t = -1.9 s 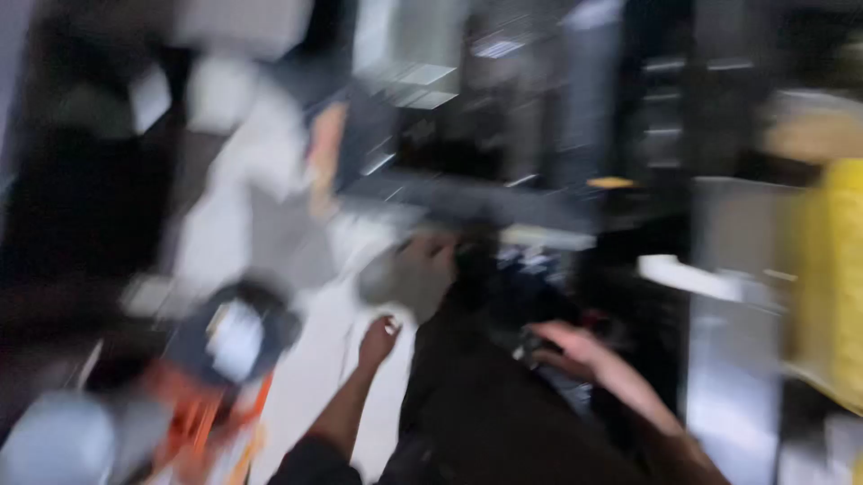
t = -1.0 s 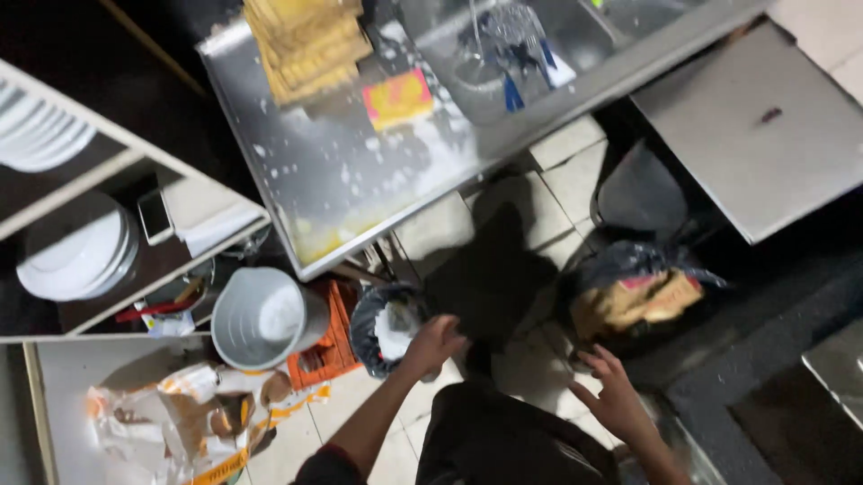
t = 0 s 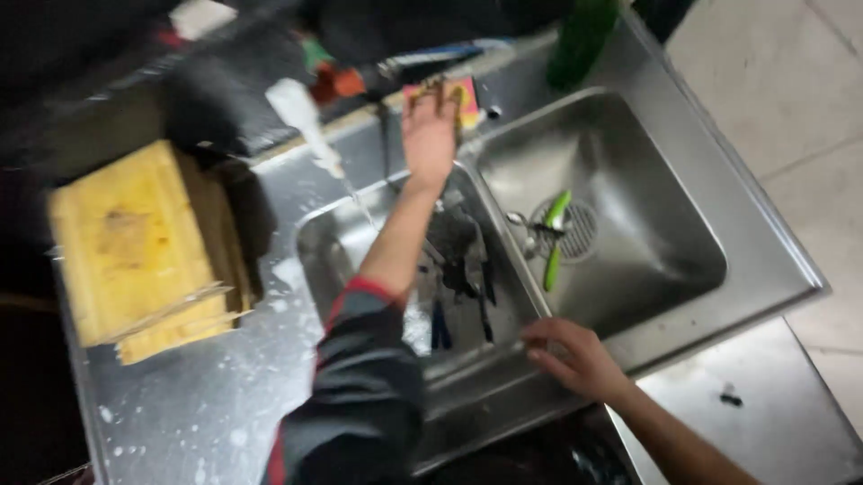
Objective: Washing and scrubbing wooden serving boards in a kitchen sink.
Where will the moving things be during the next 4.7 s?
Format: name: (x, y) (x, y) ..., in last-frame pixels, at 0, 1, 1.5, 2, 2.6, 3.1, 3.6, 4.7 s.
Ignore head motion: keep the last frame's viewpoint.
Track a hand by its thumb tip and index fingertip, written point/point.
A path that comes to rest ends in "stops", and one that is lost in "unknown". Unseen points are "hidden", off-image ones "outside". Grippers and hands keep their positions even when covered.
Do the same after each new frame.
yellow and pink sponge: (442, 104) (480, 134) stops
wooden board with dark stain: (131, 240) (131, 240) (221, 218) (141, 306) (137, 351) (148, 333) (151, 307) (130, 367)
left hand: (453, 110)/(449, 91) (249, 258)/(251, 249) (169, 301)/(182, 298) (198, 395)/(230, 388) (190, 445)/(208, 429) (173, 394)/(189, 387) (61, 332)/(132, 307) (22, 374)/(73, 349)
right hand: (532, 355)/(528, 333) (425, 269)/(423, 264) (283, 222)/(276, 239) (300, 220)/(312, 217) (273, 301)/(288, 280) (269, 304)/(267, 290) (188, 306)/(190, 303) (180, 339)/(185, 337)

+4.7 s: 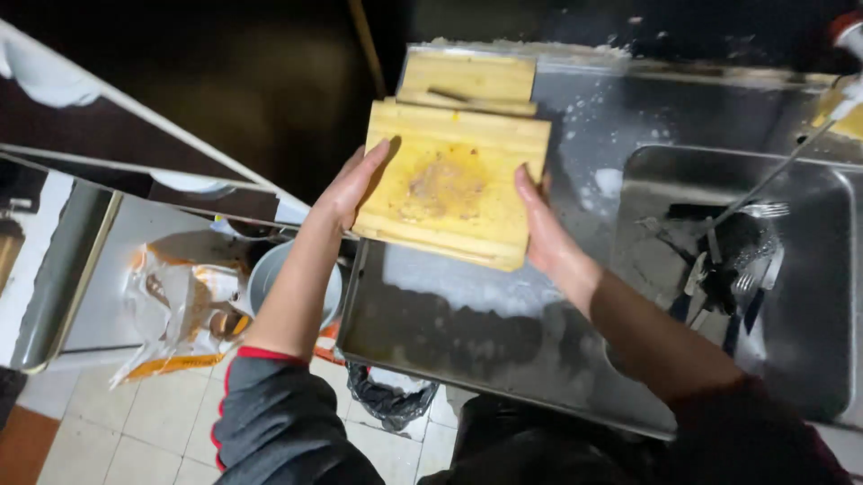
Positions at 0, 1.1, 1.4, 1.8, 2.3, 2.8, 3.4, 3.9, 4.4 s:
wooden board with dark stain: (452, 182) (409, 352) (451, 318) (606, 318) (608, 149) (594, 242) (578, 329) (449, 123) (478, 112)
wooden serving board: hidden hidden hidden hidden hidden hidden hidden (572, 356) (584, 336)
left hand: (387, 142)/(396, 146) (337, 309)/(361, 304) (373, 274)/(393, 261) (559, 274)/(513, 255) (563, 113)/(557, 120) (549, 205)/(539, 202) (522, 283)/(518, 276) (397, 84)/(375, 88) (444, 155)/(439, 126)
right hand: (514, 180)/(484, 183) (461, 344)/(455, 328) (522, 311)/(492, 301) (684, 306)/(657, 302) (677, 134)/(639, 135) (662, 220)/(624, 225) (660, 326)/(625, 324) (626, 418)/(656, 353) (601, 408)/(615, 360)

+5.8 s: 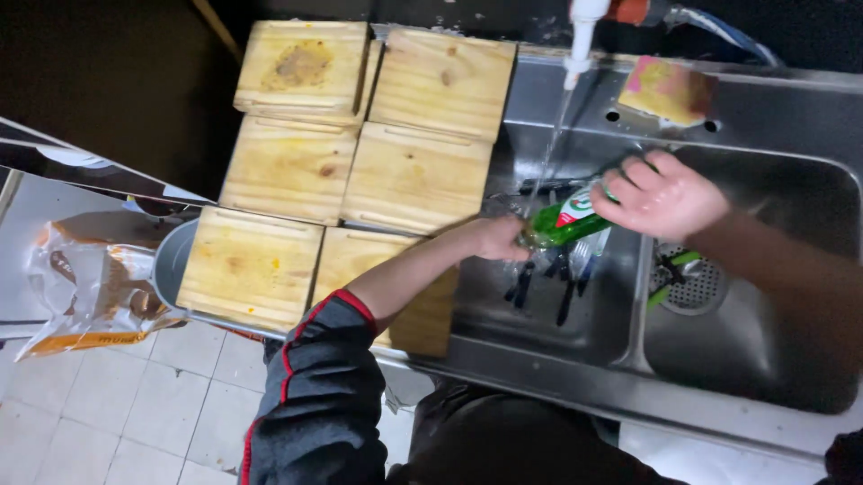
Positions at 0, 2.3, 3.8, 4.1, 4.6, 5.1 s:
green dish soap bottle: (583, 212) hidden (252, 315) (617, 310) outside (858, 140)
left hand: (529, 257)/(529, 247) (341, 57)/(311, 16) (464, 219)/(431, 164) (561, 262)/(557, 171) (678, 150)/(623, 125) (576, 228)/(588, 207)
right hand: (622, 196)/(599, 185) (335, 36)/(335, 19) (432, 167)/(418, 149) (641, 189)/(622, 185) (707, 224)/(741, 211) (836, 169)/(839, 154)

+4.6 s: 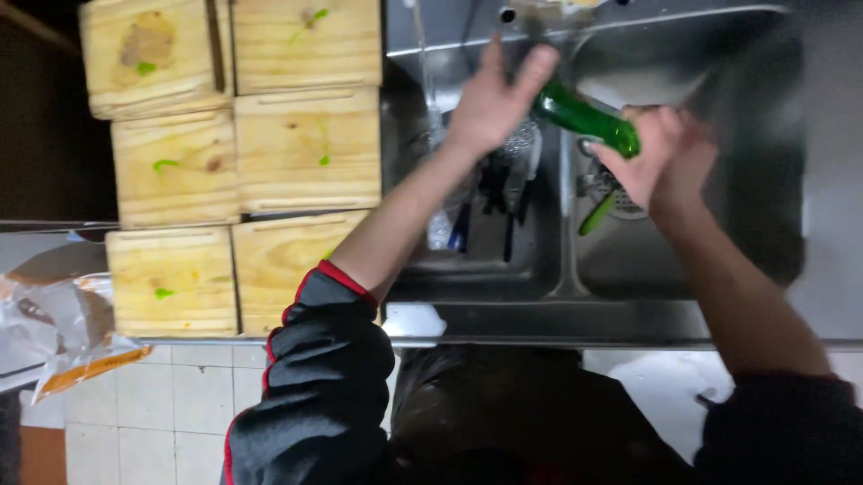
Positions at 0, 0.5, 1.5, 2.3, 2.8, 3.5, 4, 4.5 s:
wooden serving board: (307, 150) (307, 150) (307, 150) (366, 249) (394, 249) (387, 246) (341, 244) (296, 204)
green dish soap bottle: (588, 117) outside (693, 23) stops
steel wool scourer: (515, 145) (503, 137) (404, 116) (382, 205) (363, 260) (385, 220) (366, 183) (336, 200)
left hand: (543, 58)/(493, 37) (496, 163)/(501, 136) (379, 183)/(395, 168) (392, 280)/(373, 242) (411, 278)/(395, 238) (400, 282)/(384, 239) (370, 297)/(330, 263) (304, 246)/(291, 217)
right hand: (595, 138)/(623, 115) (770, 2)/outside (423, 79)/(415, 69) (394, 178)/(391, 149) (383, 193)/(395, 187) (376, 154)/(392, 151) (361, 158)/(364, 150) (335, 182)/(348, 169)

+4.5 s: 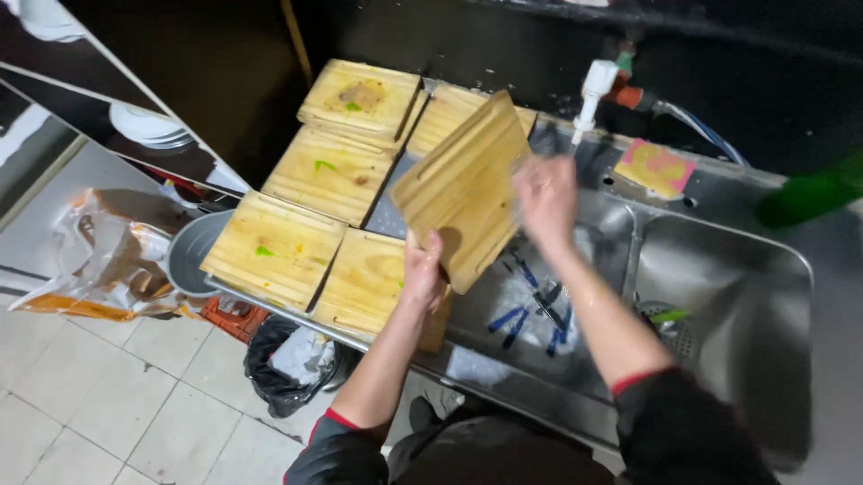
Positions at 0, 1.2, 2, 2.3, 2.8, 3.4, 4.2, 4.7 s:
wooden serving board: (452, 119) (452, 119) (452, 119) (452, 119) (437, 185) (478, 242) (441, 175) (417, 148)
wooden serving board: (465, 189) (468, 219) (401, 174) stops
steel wool scourer: (526, 186) (548, 246) (571, 284) (568, 290) (532, 219) (505, 226) (458, 205) (470, 239)
left hand: (444, 223)/(437, 204) (407, 217)/(415, 209) (523, 170)/(533, 189) (497, 142)/(501, 142) (421, 176)/(437, 177) (475, 294)/(475, 236) (409, 205)/(435, 203) (388, 180)/(410, 173)
right hand: (496, 191)/(508, 188) (542, 228)/(540, 222) (583, 255)/(566, 262) (584, 258)/(565, 263) (543, 183)/(525, 193) (487, 207)/(494, 200) (474, 187)/(481, 187) (469, 230)/(480, 214)

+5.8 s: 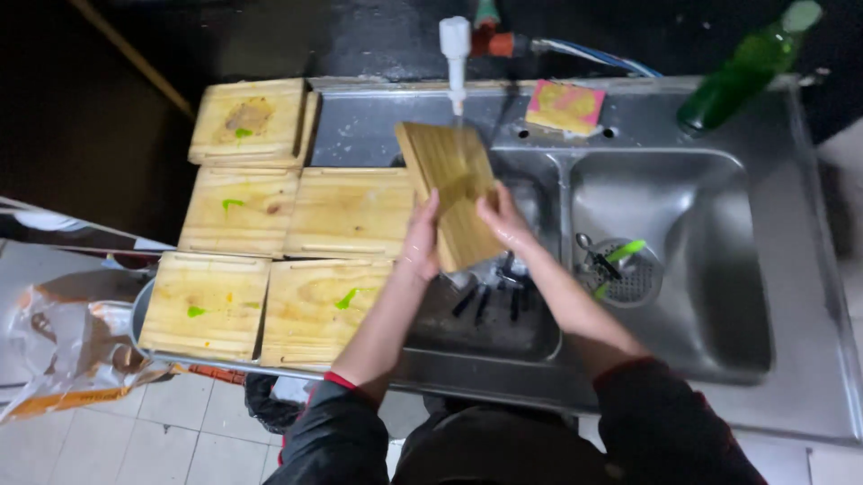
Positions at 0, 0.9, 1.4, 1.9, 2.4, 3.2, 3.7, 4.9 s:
wooden serving board: (453, 195) (642, 246) (641, 238) (641, 238) (641, 238) (641, 238) (641, 238) hidden
wooden serving board: (351, 213) (375, 210) (411, 210) (483, 183) (499, 178) (695, 168) (655, 253) (655, 253)
wooden serving board: (324, 313) (324, 313) (324, 313) (324, 313) (324, 313) (365, 289) (338, 218) (460, 252)
steel wool scourer: hidden (468, 231) (468, 231) (468, 231) (468, 231) (468, 231) (461, 234) (444, 202)
left hand: (436, 191)/(456, 185) (430, 191)/(405, 158) (448, 172)/(420, 145) (446, 144)/(424, 144) (472, 184)/(477, 180) (466, 223)/(456, 202) (313, 231)/(288, 193) (463, 291)/(439, 250)
right hand: (484, 200)/(490, 186) (672, 277)/(672, 270) (457, 231)/(447, 243) (509, 192)/(516, 178) (525, 181)/(530, 180) (701, 207)/(715, 191) (475, 258)/(471, 229) (467, 176)/(475, 175)

